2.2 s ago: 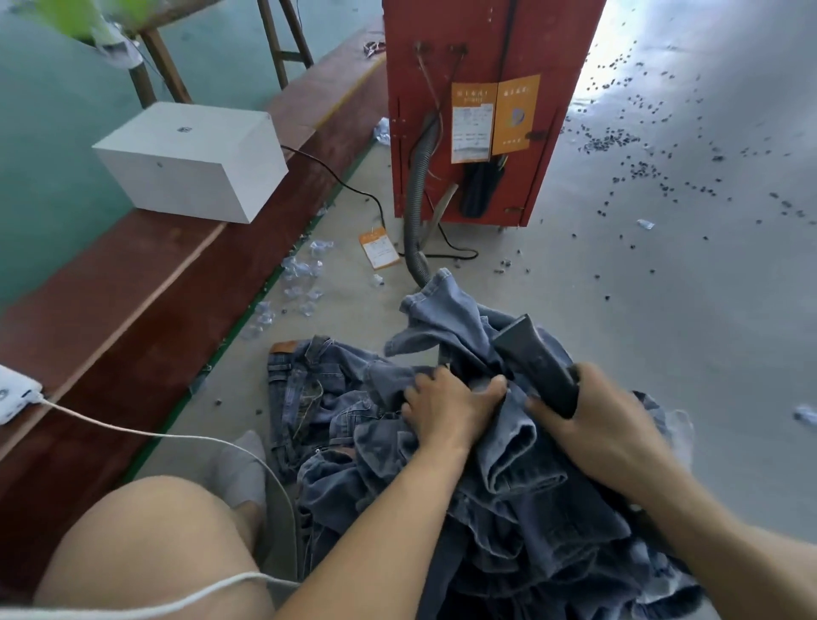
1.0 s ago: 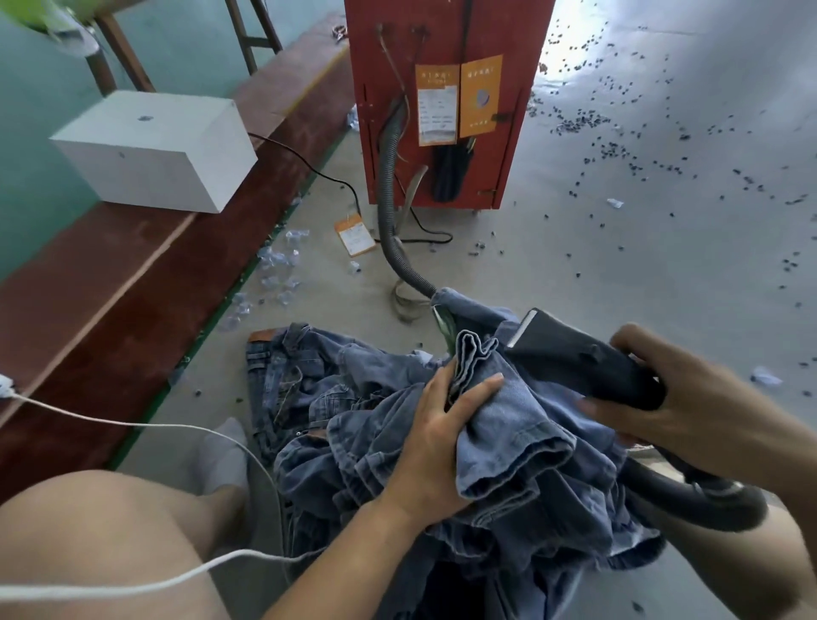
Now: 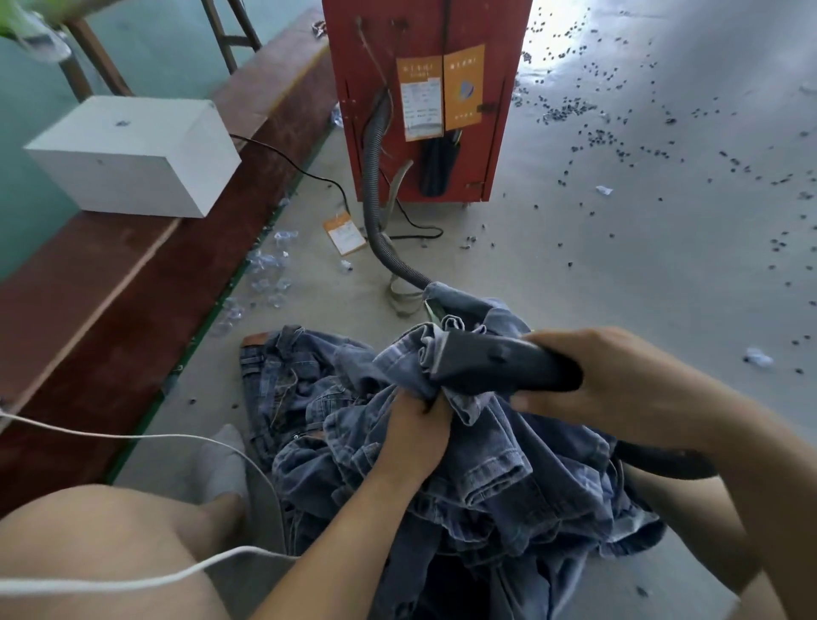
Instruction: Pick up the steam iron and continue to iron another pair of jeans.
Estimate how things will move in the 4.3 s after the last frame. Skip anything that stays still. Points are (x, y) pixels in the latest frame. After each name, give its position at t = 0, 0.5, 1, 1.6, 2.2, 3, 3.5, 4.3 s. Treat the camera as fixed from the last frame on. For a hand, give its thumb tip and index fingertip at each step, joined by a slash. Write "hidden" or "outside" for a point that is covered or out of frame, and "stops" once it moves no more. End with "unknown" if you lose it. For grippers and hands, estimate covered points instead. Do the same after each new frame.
black handheld iron with hose: (504, 363) (547, 354) (583, 288) (566, 271) (596, 288) (554, 290) (613, 301) (562, 288)
bundle of blue jeans: (460, 460) (456, 454) (462, 447) (467, 447) (462, 453) (474, 453) (477, 451) (440, 448)
left hand: (450, 381)/(461, 385) (450, 351)/(464, 370) (458, 350)/(450, 333) (471, 349)/(461, 327) (458, 345)/(458, 325) (469, 360)/(505, 336) (506, 383)/(459, 315) (491, 440)/(509, 379)
right hand: (510, 402)/(512, 381) (550, 396)/(551, 377) (568, 316)/(589, 319) (554, 296)/(571, 309) (592, 318)/(611, 329) (550, 322)/(569, 323) (603, 333)/(618, 339) (562, 316)/(587, 329)

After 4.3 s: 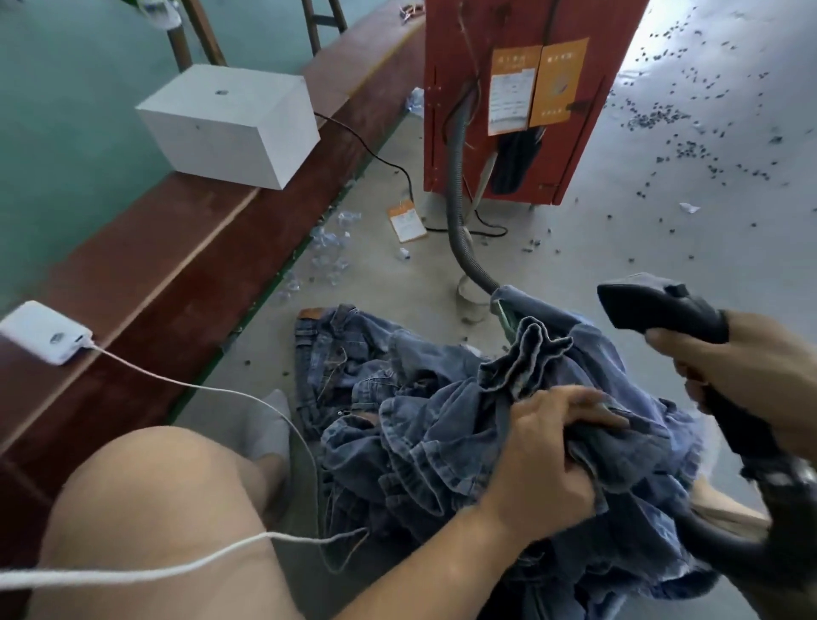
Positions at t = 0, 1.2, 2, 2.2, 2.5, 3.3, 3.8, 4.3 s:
black handheld iron with hose: (666, 309) (656, 346) (601, 312) (595, 352) (567, 280) (601, 325) (705, 322) (653, 300)
bundle of blue jeans: (504, 454) (528, 460) (522, 458) (515, 456) (521, 452) (508, 418) (514, 442) (530, 445)
left hand: (562, 456)/(590, 396) (505, 339)/(524, 344) (512, 353)/(532, 357) (494, 347)/(526, 353) (502, 344)/(525, 378) (518, 398)/(521, 363) (501, 409)/(514, 347) (569, 371)/(510, 347)
right hand: (667, 339)/(686, 357) (643, 392)/(650, 373) (588, 348)/(604, 353) (593, 388)/(600, 380) (535, 324)/(561, 316) (585, 370)/(598, 346) (680, 372)/(695, 331) (628, 339)/(649, 327)

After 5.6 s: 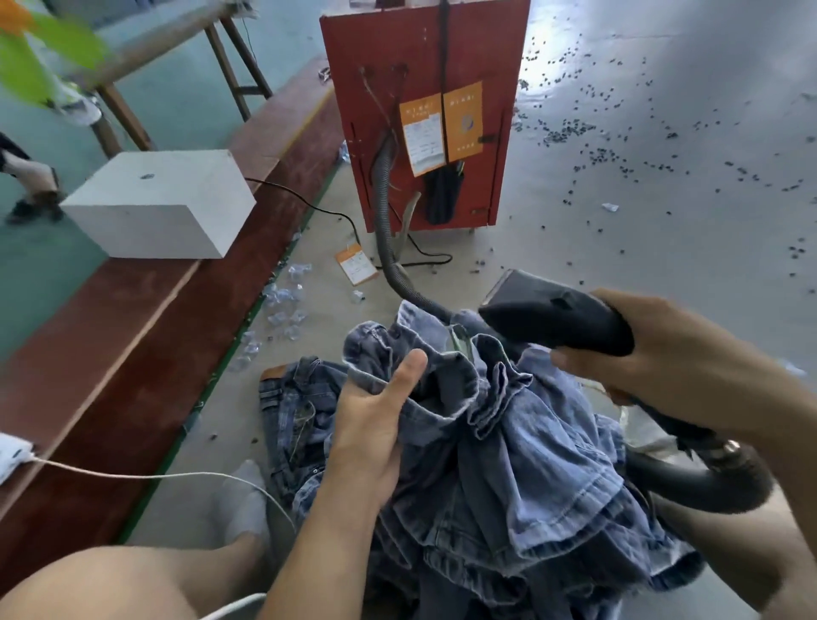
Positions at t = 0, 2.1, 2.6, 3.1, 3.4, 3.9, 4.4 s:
black handheld iron with hose: (557, 317) (466, 365) (508, 333) (542, 403) (495, 330) (481, 340) (498, 348)
bundle of blue jeans: (479, 479) (456, 492) (464, 488) (477, 492) (473, 481) (478, 478) (471, 478)
left hand: (433, 352)/(420, 350) (427, 463)/(431, 432) (446, 449)/(428, 427) (480, 447)/(450, 415) (498, 472)/(469, 417) (456, 448)/(456, 462) (463, 412)/(450, 383)
right hand: (550, 355)/(562, 341) (482, 390)/(481, 359) (509, 376)/(527, 337) (575, 477)/(555, 419) (501, 383)/(517, 369) (494, 373)/(497, 344) (504, 393)/(492, 360)

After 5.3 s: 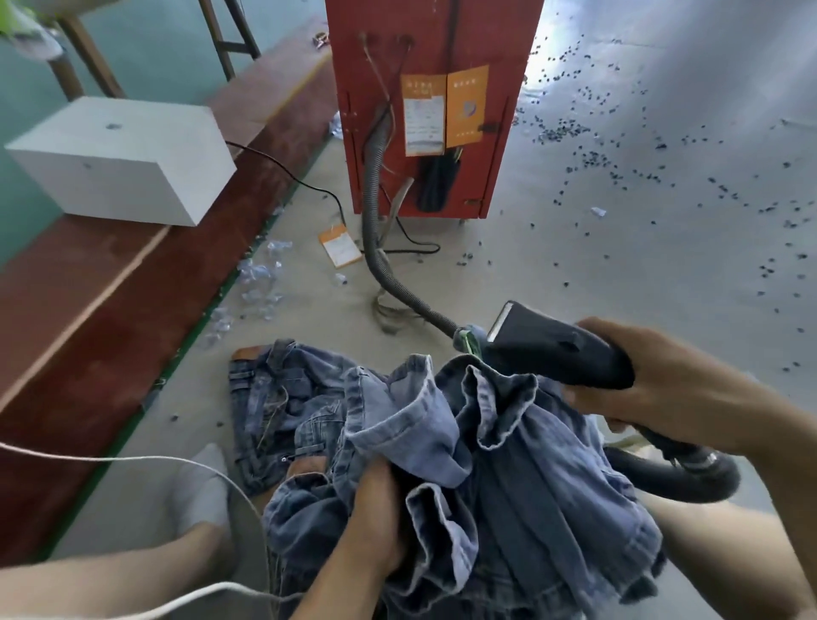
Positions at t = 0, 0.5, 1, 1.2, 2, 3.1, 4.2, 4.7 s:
black handheld iron with hose: (559, 348) (514, 340) (523, 357) (528, 361) (543, 353) (532, 386) (529, 320) (519, 346)
left hand: (417, 431)/(459, 445) (484, 474)/(481, 464) (518, 549)/(490, 501) (521, 552)/(432, 481) (506, 416)/(518, 418) (492, 414)/(482, 356) (460, 401)/(477, 377) (455, 390)/(471, 354)
right hand: (560, 392)/(554, 357) (518, 383)/(517, 362) (517, 389)/(537, 388) (519, 394)/(534, 383) (532, 419)/(539, 372) (526, 443)/(538, 388) (522, 359)/(534, 341) (519, 381)/(528, 362)

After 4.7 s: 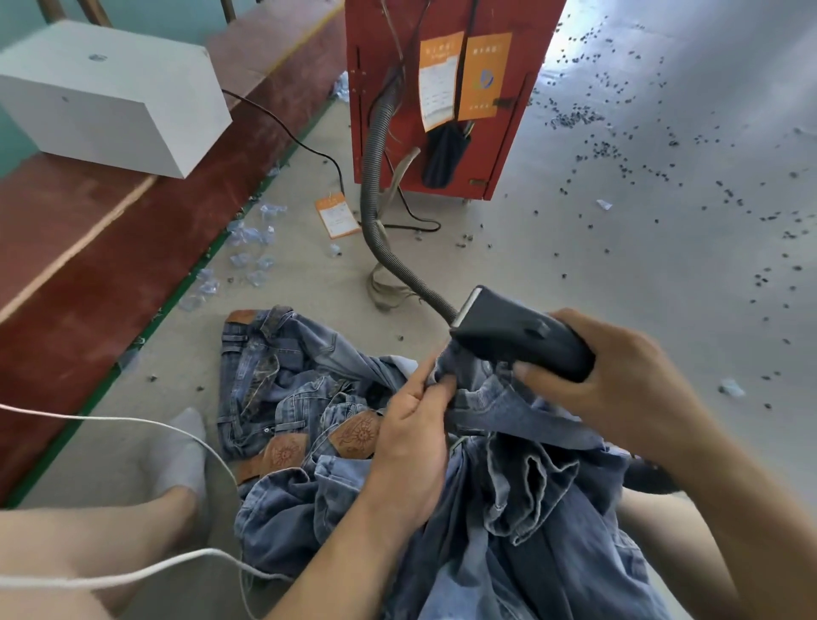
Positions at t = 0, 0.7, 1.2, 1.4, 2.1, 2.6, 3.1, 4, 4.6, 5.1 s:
black handheld iron with hose: (523, 334) (611, 292) (648, 287) (620, 288) (598, 311) (430, 334) (417, 401) (627, 314) (505, 420) (469, 396)
bundle of blue jeans: (453, 473) (435, 475) (435, 476) (428, 482) (440, 469) (429, 448) (446, 465) (476, 493) (467, 504) (464, 499)
left hand: (450, 374)/(471, 338) (560, 449)/(575, 383) (602, 542)/(613, 535) (576, 539)/(544, 447) (418, 522)/(411, 457) (523, 475)/(502, 467) unknown
right hand: (520, 371)/(531, 352) (569, 330)/(585, 344) (606, 335)/(613, 336) (586, 336)/(598, 334) (604, 353)/(632, 346) (437, 360)/(433, 332) (421, 419)/(434, 394) (643, 347)/(655, 324) (509, 450)/(512, 407) (469, 421)/(484, 394)

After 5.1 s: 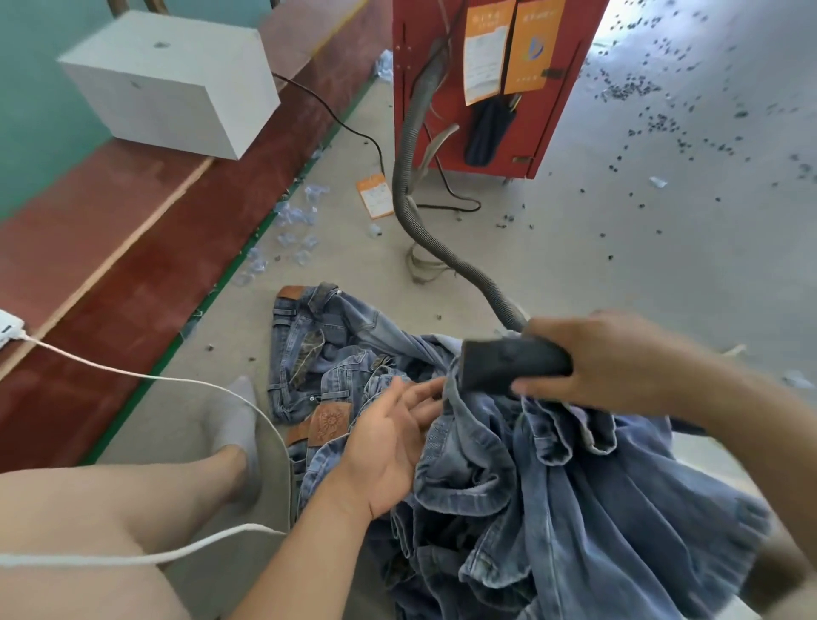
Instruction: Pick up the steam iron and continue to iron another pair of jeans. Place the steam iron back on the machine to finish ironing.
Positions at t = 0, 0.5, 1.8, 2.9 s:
black handheld iron with hose: (514, 363) (510, 312) hidden hidden
bundle of blue jeans: (504, 467) (488, 454) (330, 283) hidden
left hand: (401, 379)/(448, 389) (388, 361)/(426, 378) unknown
right hand: (515, 386)/(529, 362) (529, 347)/(513, 270) unknown

